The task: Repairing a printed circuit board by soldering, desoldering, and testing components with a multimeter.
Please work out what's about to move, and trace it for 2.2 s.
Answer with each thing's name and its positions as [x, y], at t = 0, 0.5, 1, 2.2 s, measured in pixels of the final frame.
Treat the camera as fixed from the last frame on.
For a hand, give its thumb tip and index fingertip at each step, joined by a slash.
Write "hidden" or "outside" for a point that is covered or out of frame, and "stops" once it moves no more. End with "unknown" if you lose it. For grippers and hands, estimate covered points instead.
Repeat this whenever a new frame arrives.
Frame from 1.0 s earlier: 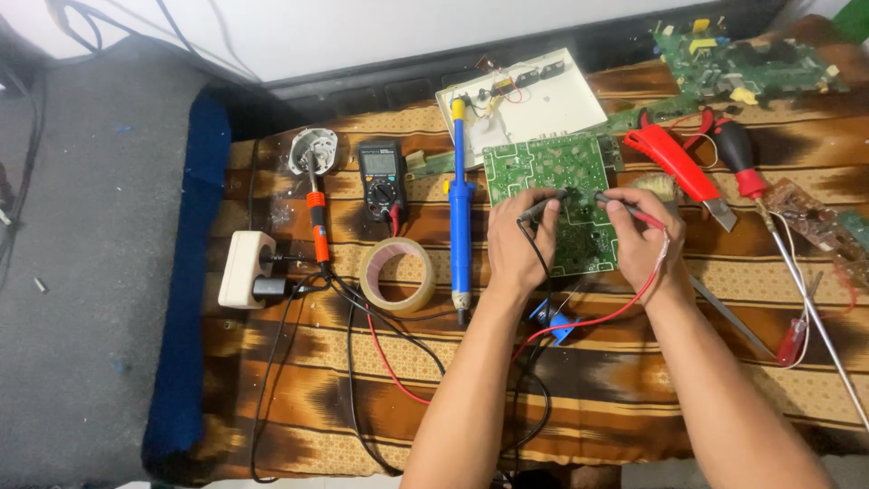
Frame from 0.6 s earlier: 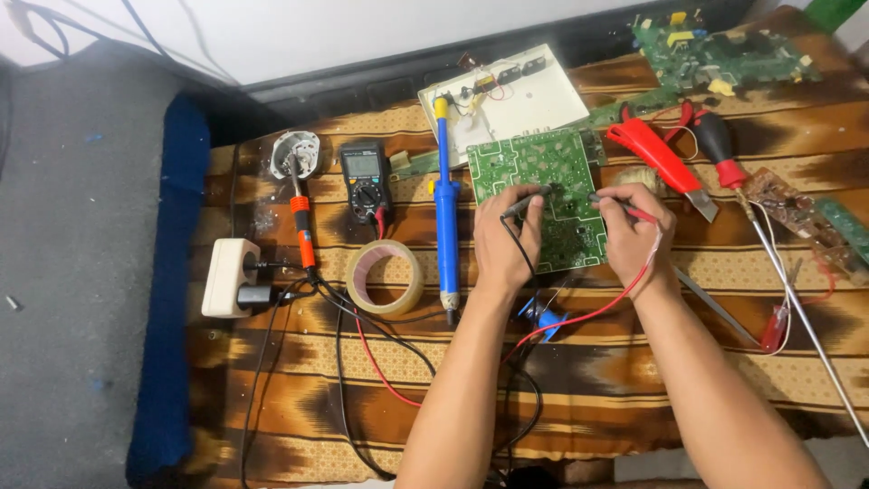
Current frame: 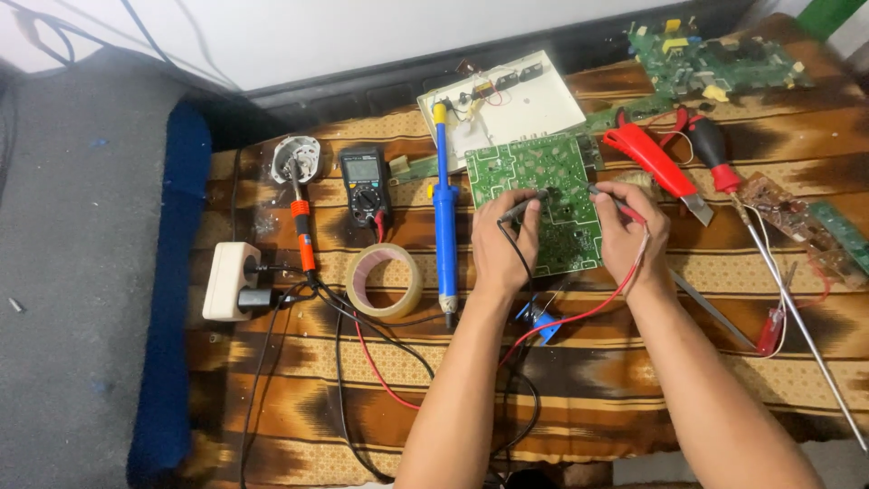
red multimeter probe: [622, 205] [615, 206] [605, 208] [618, 200]
right hand: [602, 196]/[597, 188] [593, 197]/[593, 189] [582, 202]/[581, 188] [599, 193]/[595, 181]

